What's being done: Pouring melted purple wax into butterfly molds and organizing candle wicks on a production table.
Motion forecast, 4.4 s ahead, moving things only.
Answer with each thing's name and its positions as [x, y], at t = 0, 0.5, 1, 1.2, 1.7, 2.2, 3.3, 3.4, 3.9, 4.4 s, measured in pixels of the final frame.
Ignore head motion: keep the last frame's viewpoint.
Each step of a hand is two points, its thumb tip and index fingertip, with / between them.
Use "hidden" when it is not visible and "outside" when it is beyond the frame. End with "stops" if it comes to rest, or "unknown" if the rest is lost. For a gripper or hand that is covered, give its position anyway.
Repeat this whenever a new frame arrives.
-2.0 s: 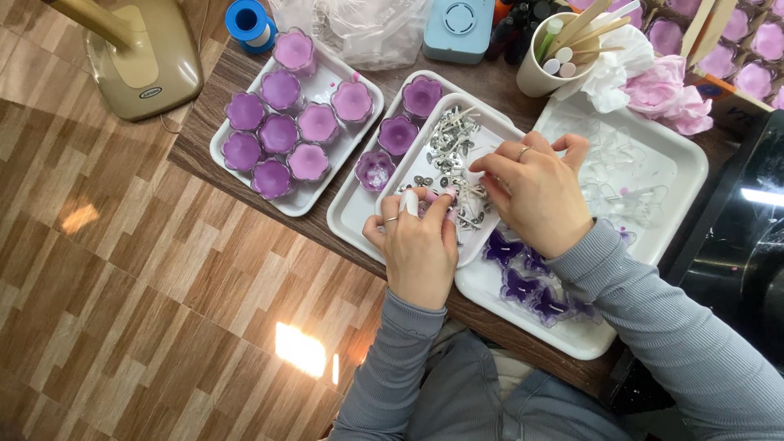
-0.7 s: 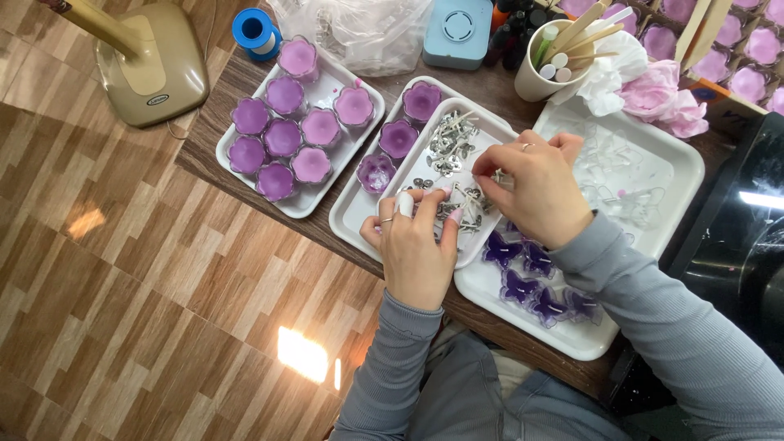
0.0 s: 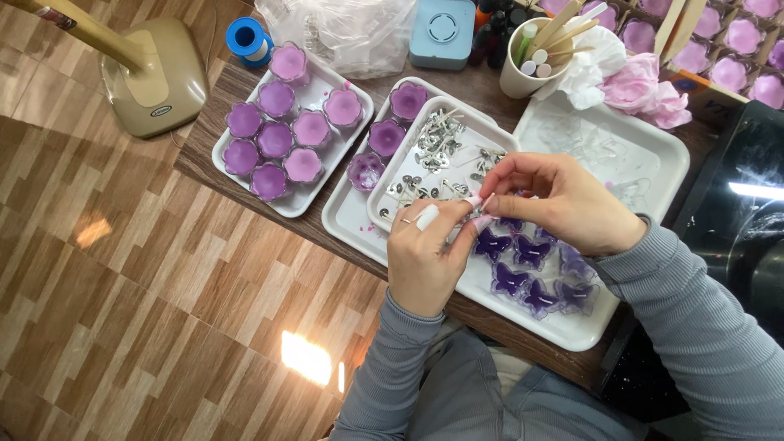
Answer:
white candle wick with metal base: [478, 208] [488, 212] [494, 215] [498, 216] [518, 202] stops
left hand: [475, 221]/[469, 204] [488, 225]/[481, 209] [495, 225]/[488, 209] [497, 227]/[490, 212] [487, 214]/[467, 191] [472, 211]/[450, 187] [465, 207]/[445, 187] [463, 207]/[444, 187] [442, 201]/[434, 182] [444, 202]/[436, 183]
right hand: [493, 208]/[484, 197] [501, 211]/[500, 198] [509, 220]/[509, 211] [513, 220]/[510, 212] [527, 209]/[532, 201] [519, 210]/[523, 206] [519, 215]/[520, 205] [522, 213]/[522, 203] [537, 194]/[533, 188] [526, 206]/[522, 203]

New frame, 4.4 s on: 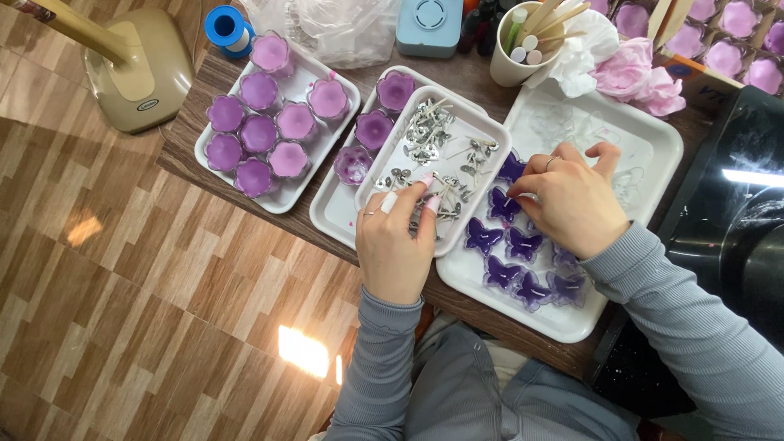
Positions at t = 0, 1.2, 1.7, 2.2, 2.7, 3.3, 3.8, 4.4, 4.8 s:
left hand: [435, 202]/[426, 182] [434, 201]/[424, 182] [434, 201]/[424, 182] [433, 200]/[422, 181] [421, 203]/[419, 181] [419, 205]/[416, 181] [416, 208]/[415, 184] [397, 220]/[402, 203] [403, 225]/[405, 208]
right hand: [520, 203]/[516, 200] [510, 207]/[518, 199] [509, 209]/[517, 202] [513, 209]/[520, 200] [509, 196]/[513, 190] [528, 200]/[529, 193] [529, 204]/[532, 199] [471, 207]/[465, 202] [454, 210]/[446, 203]

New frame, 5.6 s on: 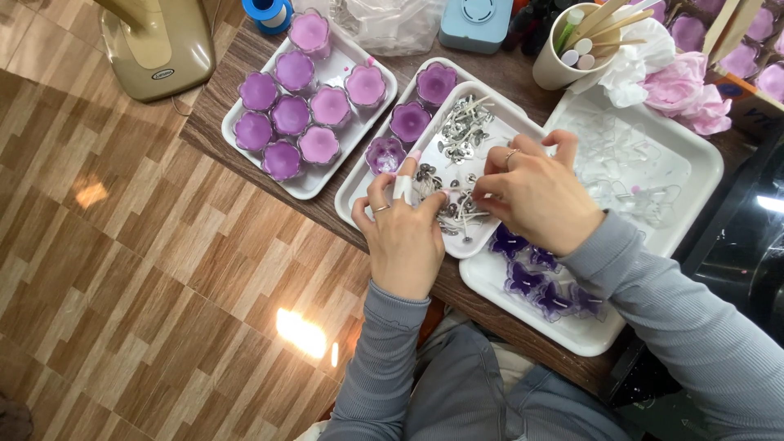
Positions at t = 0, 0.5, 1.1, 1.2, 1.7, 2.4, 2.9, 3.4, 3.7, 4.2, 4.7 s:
white candle wick with metal base: [472, 196] [477, 187] [495, 187] [508, 174] [551, 172] stops
left hand: [432, 220]/[444, 197] [466, 216]/[463, 182] [457, 207]/[453, 177] [447, 208]/[454, 178] [459, 203]/[455, 178] [468, 203]/[459, 174] [470, 207]/[463, 177] [468, 206]/[462, 176] [469, 205]/[464, 175] [519, 211]/[520, 183] [549, 208]/[555, 181]
right hand: [481, 205]/[485, 201] [486, 190]/[489, 189] [501, 185]/[509, 181] [515, 180]/[521, 175] [556, 175]/[564, 170] [551, 175]/[558, 174] [554, 177]/[558, 176] [555, 179]/[559, 174] [557, 177]/[561, 172] [582, 180]/[584, 176] [595, 185]/[605, 180]

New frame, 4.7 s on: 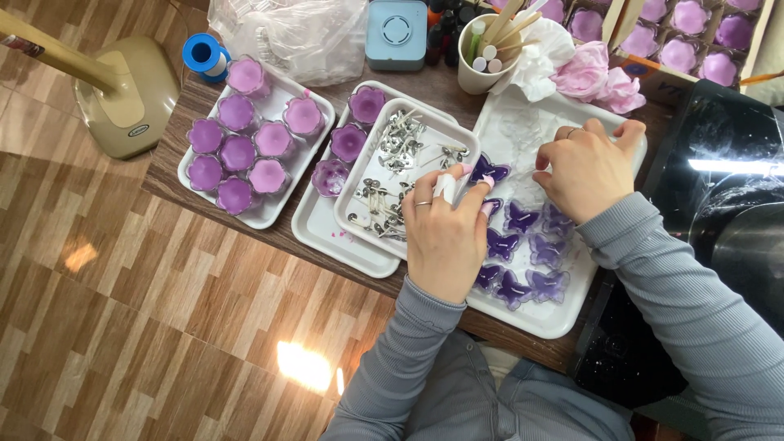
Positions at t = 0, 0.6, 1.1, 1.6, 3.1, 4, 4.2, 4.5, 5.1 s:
clear butterfly mold: [530, 185] [533, 179] [539, 177] [555, 223] outside outside [783, 326] [774, 311] [755, 262]
left hand: [487, 209]/[487, 184] [474, 210]/[474, 180] [478, 210]/[472, 178] [534, 246]/[535, 182] [780, 405]/outside [767, 333]/[783, 266] [762, 346]/[775, 284] [761, 342]/[769, 277] [742, 288]/[751, 230]
right hand: [539, 179]/[547, 173] [542, 163]/[544, 166] [555, 154]/[564, 162] [571, 201]/[581, 197] outside outside outside outside outside

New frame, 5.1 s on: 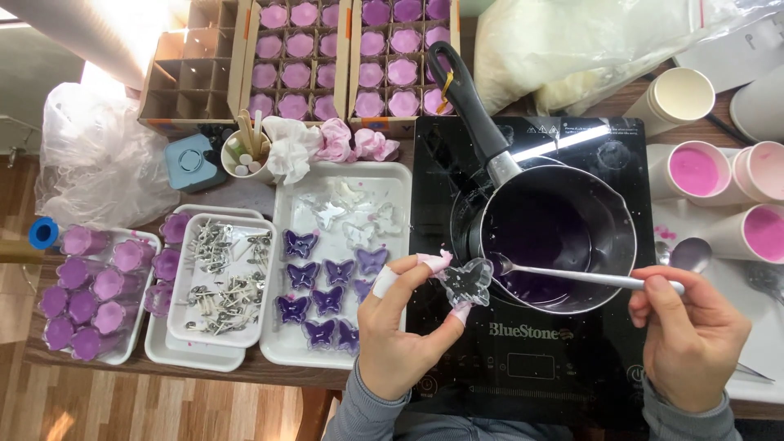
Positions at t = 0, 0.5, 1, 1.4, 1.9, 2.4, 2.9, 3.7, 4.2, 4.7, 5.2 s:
clear butterfly mold: [466, 282] [475, 269] [510, 248] [512, 247] [500, 251] [473, 256] [475, 259] [512, 254] [504, 252] [486, 249] [482, 247]
long metal spoon: [582, 277] [598, 256] [647, 249] [632, 278] [644, 246] [580, 258] [586, 261] [630, 272] [650, 255] [583, 249] [582, 259]
left hand: [463, 308]/[441, 261] [480, 301]/[447, 247] [510, 279]/[487, 225] [511, 276]/[490, 221] [496, 281]/[473, 229] [473, 289]/[444, 234] [471, 286]/[447, 233] [511, 285]/[492, 227] [502, 282]/[482, 228] [485, 279]/[459, 226] [481, 276]/[457, 221]
right hand: [657, 279]/[644, 278] [707, 277]/[692, 279] outside/[773, 293] outside/[759, 318] outside/[761, 286] [657, 258]/[643, 259] [690, 270]/[671, 270] [783, 320]/[750, 310] outside/[771, 295] [654, 253]/[642, 255] [682, 260]/[660, 263]

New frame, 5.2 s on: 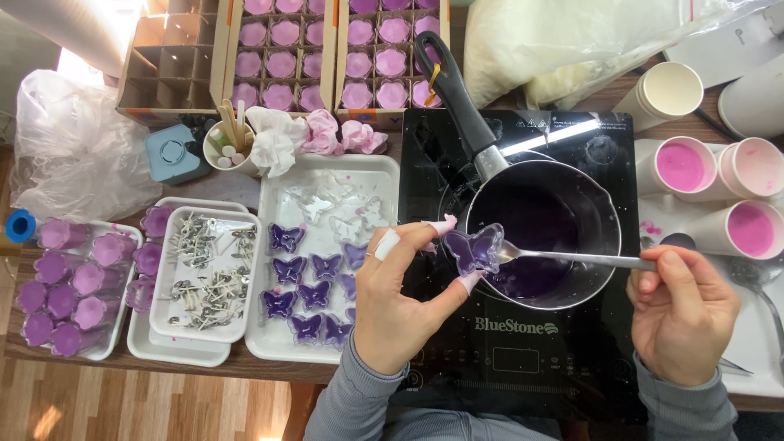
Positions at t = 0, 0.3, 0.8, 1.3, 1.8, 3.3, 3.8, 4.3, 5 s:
clear butterfly mold: [473, 249] [489, 253] [510, 252] [503, 251] [485, 246] [503, 255] [499, 256] [485, 247] [484, 248]
long metal spoon: [573, 257] [615, 238] [631, 253] [635, 264] [580, 243] [616, 259] [626, 271] [577, 234] [581, 245]
left hand: [472, 278]/[448, 221] [482, 281]/[463, 227] [506, 276]/[492, 224] [500, 276]/[484, 225] [483, 275]/[460, 221] [503, 281]/[484, 230] [500, 281]/[481, 230] [487, 279]/[458, 227] [482, 279]/[456, 225]
right hand: [672, 258]/[651, 261] [749, 249]/[723, 261] outside/[758, 275] outside/[767, 312] [660, 250]/[647, 253] [771, 270]/[736, 281] [781, 296]/[755, 300] [669, 241]/[653, 245] [680, 245]/[658, 251]

